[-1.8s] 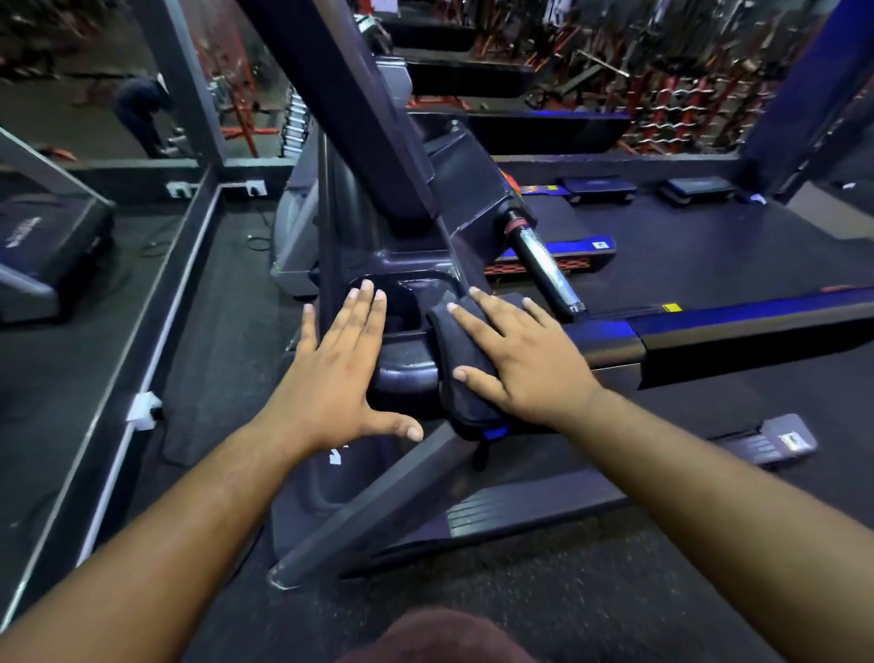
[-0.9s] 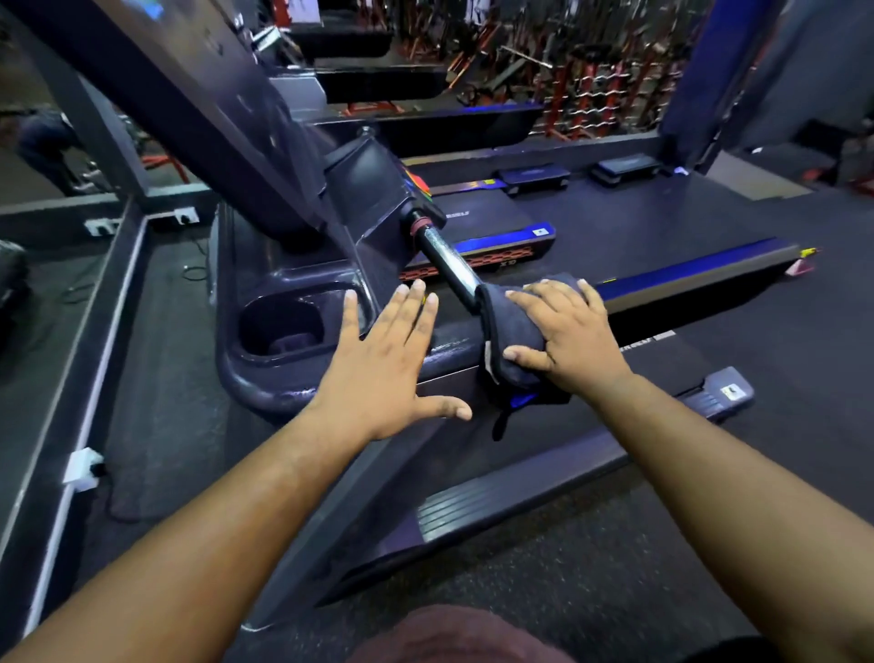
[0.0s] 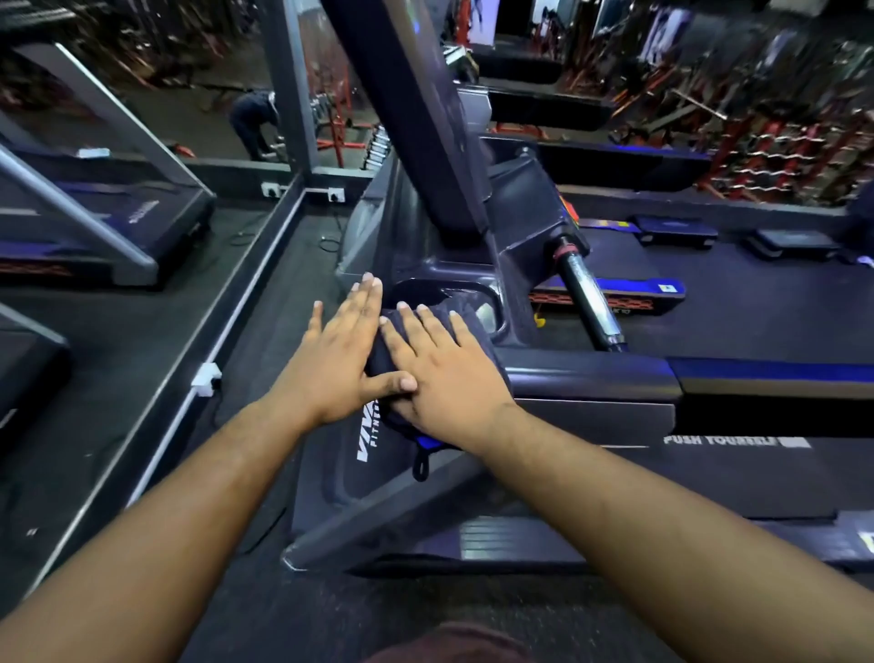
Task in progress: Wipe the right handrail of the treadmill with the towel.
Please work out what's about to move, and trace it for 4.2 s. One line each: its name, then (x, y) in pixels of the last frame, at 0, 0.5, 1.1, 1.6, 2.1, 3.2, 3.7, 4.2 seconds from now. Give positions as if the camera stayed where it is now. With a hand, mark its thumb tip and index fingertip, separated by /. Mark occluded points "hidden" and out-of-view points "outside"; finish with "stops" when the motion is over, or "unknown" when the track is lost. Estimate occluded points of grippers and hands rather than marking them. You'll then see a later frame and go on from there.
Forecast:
dark grey and blue towel: (437, 366) (482, 356) (658, 415) (786, 400) outside (794, 420) outside outside
left hand: (416, 382)/(372, 279) (469, 343)/(450, 317) (665, 354)/(649, 304) (720, 424)/(703, 334) (855, 420)/(824, 332) outside/(863, 354) outside/(864, 361) outside
right hand: (391, 391)/(390, 318) (482, 384)/(460, 334) (698, 354)/(732, 332) (730, 401)/(740, 356) outside (789, 403)/(825, 419) outside outside

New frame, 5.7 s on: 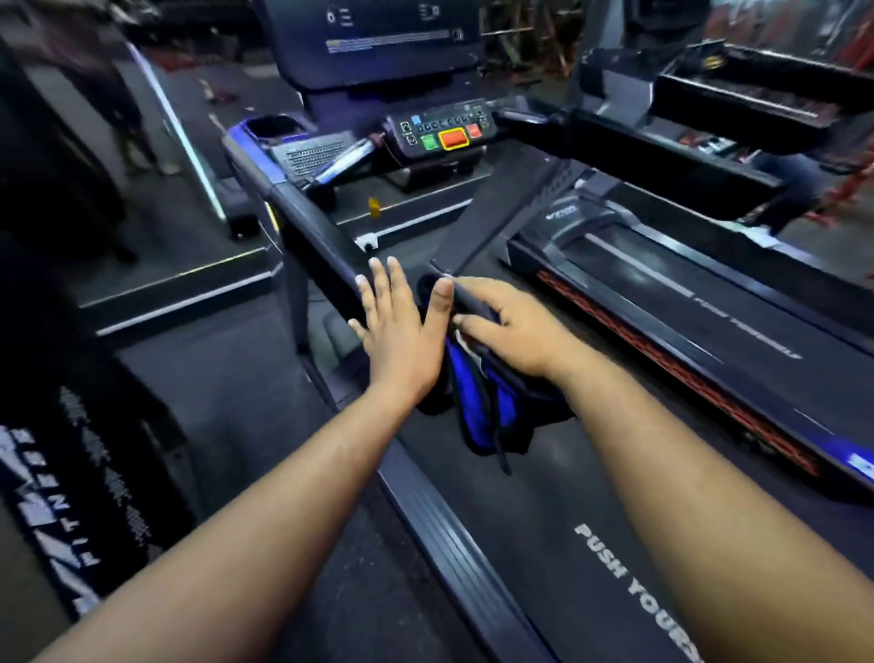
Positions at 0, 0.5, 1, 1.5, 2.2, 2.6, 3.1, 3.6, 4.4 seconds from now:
dark grey and blue towel: (489, 376) (470, 366) (445, 326) (444, 305) (363, 260) (380, 275) (409, 329) (367, 251) (356, 263)
left hand: (444, 284)/(388, 260) (439, 272)/(367, 266) (434, 238)/(361, 273) (407, 271)/(353, 290) (420, 265)/(353, 276) (418, 264)/(350, 275) (423, 272)/(360, 281) (425, 258)/(353, 271) (415, 245)/(349, 249)
right hand: (450, 328)/(442, 293) (410, 314)/(392, 275) (420, 316)/(414, 274) (438, 301)/(420, 286) (347, 255)/(338, 223) (359, 261)/(351, 234) (393, 284)/(376, 314) (350, 260)/(336, 225) (341, 233)/(341, 231)

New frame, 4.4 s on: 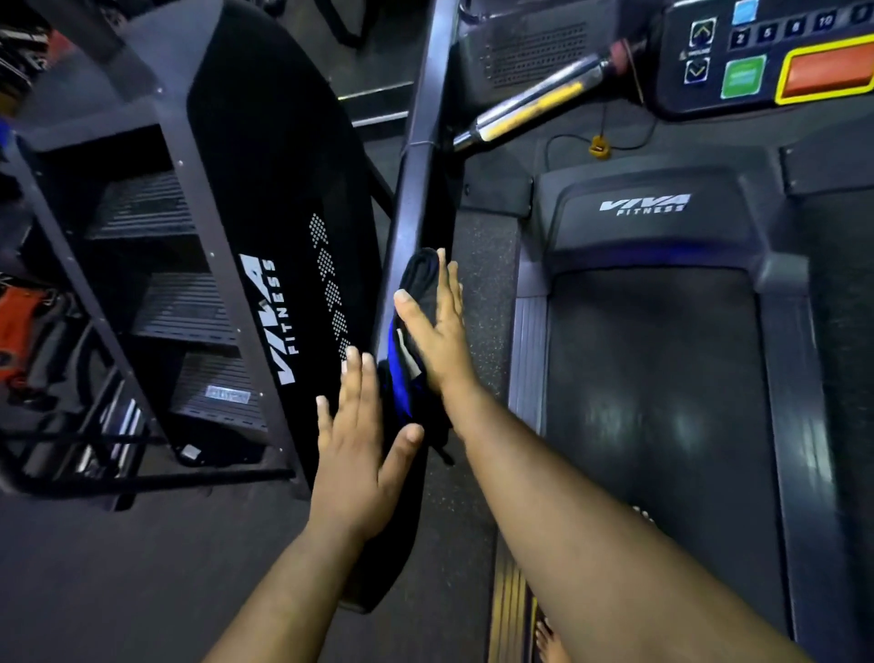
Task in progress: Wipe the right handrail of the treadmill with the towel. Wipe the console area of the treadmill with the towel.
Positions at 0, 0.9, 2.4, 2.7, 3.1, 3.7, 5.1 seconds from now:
dark grey and blue towel: (412, 335) (416, 211) (418, 242) (436, 232) (425, 271) (398, 363) (781, 491)
left hand: (415, 415)/(370, 352) (433, 349)/(379, 300) (438, 351)/(376, 299) (438, 353)/(378, 299) (418, 346)/(366, 296) (378, 484)/(326, 415) (723, 420)/(686, 380)
right hand: (399, 301)/(442, 262) (380, 216)/(390, 170) (387, 249)/(381, 206) (413, 232)/(449, 207) (404, 269)/(439, 231) (371, 386)/(360, 346) (871, 361)/(860, 345)

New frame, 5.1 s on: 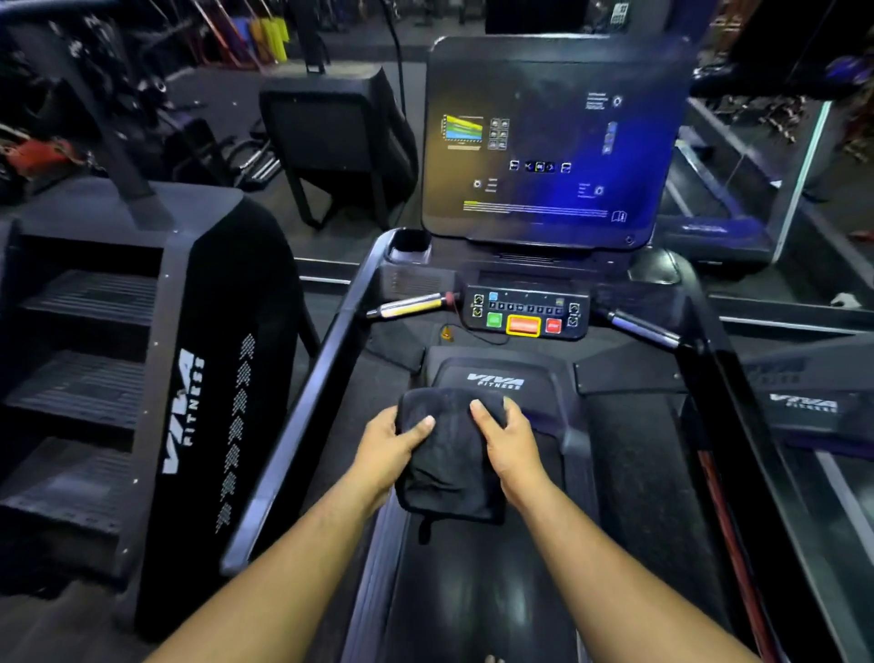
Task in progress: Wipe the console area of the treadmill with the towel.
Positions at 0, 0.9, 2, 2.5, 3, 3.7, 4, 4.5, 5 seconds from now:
dark grey and blue towel: (452, 454) (598, 358) (639, 322) (640, 331) (616, 328) (632, 329) (641, 322) (639, 327) (646, 336)
left hand: (432, 421)/(428, 412) (583, 335)/(574, 329) (608, 304)/(620, 288) (611, 316)/(624, 278) (598, 331)/(625, 269) (608, 332)/(626, 279) (599, 334)/(625, 278) stops
right hand: (474, 405)/(474, 402) (627, 340)/(656, 343) (616, 315)/(629, 319) (640, 309)/(651, 327) (608, 295)/(611, 309) (627, 301)/(636, 321) (624, 306)/(664, 322) (649, 310)/(680, 345) (628, 299)/(635, 321)

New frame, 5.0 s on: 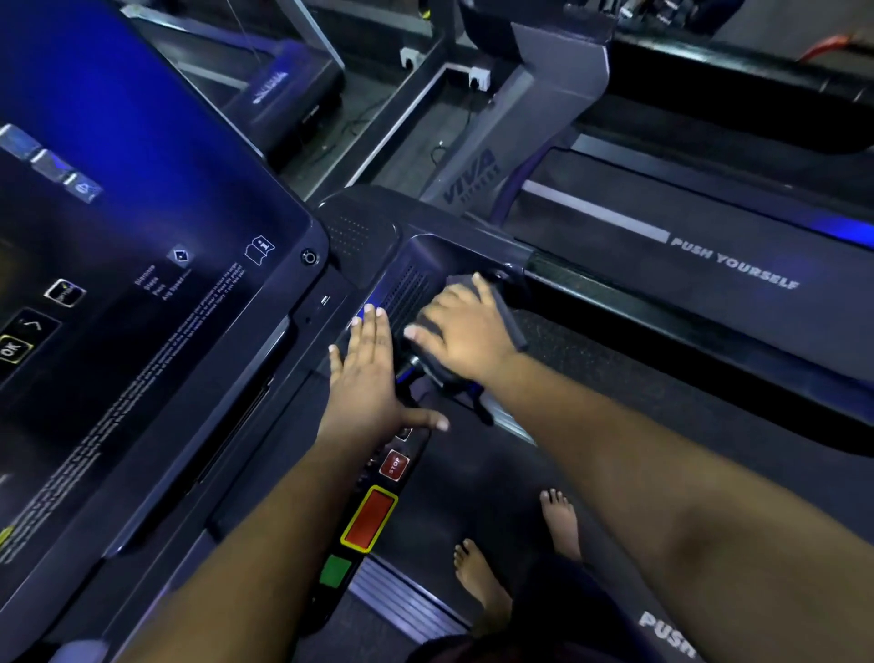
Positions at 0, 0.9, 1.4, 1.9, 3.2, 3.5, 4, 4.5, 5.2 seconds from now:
dark grey and blue towel: (467, 335) (600, 294) (582, 299) (584, 304) (570, 300) (628, 316) (705, 350) (761, 373) (758, 384)
left hand: (454, 427)/(377, 309) (535, 363)/(485, 268) (507, 357)/(493, 250) (508, 341)/(500, 246) (536, 337)/(518, 246) (538, 333)/(521, 245) (576, 353)/(582, 262) (644, 371)/(709, 314) (644, 375)/(709, 323)
right hand: (409, 328)/(429, 322) (591, 322)/(574, 263) (568, 327)/(531, 301) (568, 328)/(530, 292) (525, 301)/(555, 251) (580, 312)/(623, 269) (669, 355)/(715, 308) (788, 358)/(849, 390) (781, 362)/(800, 417)

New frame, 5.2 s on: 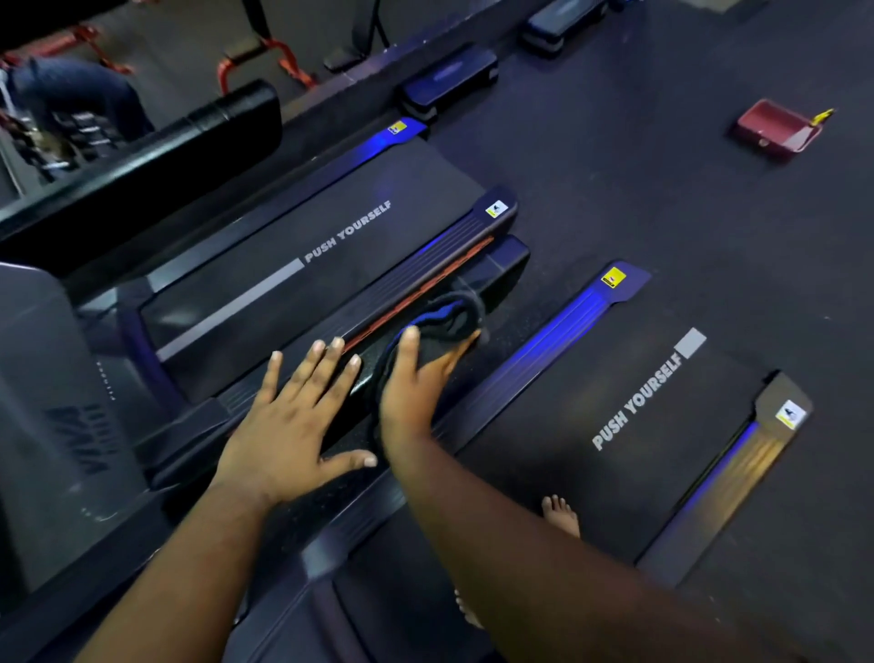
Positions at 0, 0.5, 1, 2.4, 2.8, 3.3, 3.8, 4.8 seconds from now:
dark grey and blue towel: (426, 349) (449, 328) (460, 311) (362, 413) (289, 471) (254, 493) (226, 500) (323, 424)
left hand: (373, 454)/(350, 361) (373, 449)/(351, 356) (380, 445)/(324, 371) (325, 526)/(232, 500) (299, 567)/(189, 544) (264, 603)/(137, 592) (263, 567)/(120, 571) (349, 493)/(235, 460)
right hand: (411, 330)/(467, 327) (425, 370)/(436, 287) (476, 342)/(431, 284) (381, 407)/(320, 436) (315, 482)/(235, 505) (289, 498)/(212, 530) (240, 567)/(163, 493) (303, 459)/(266, 394)

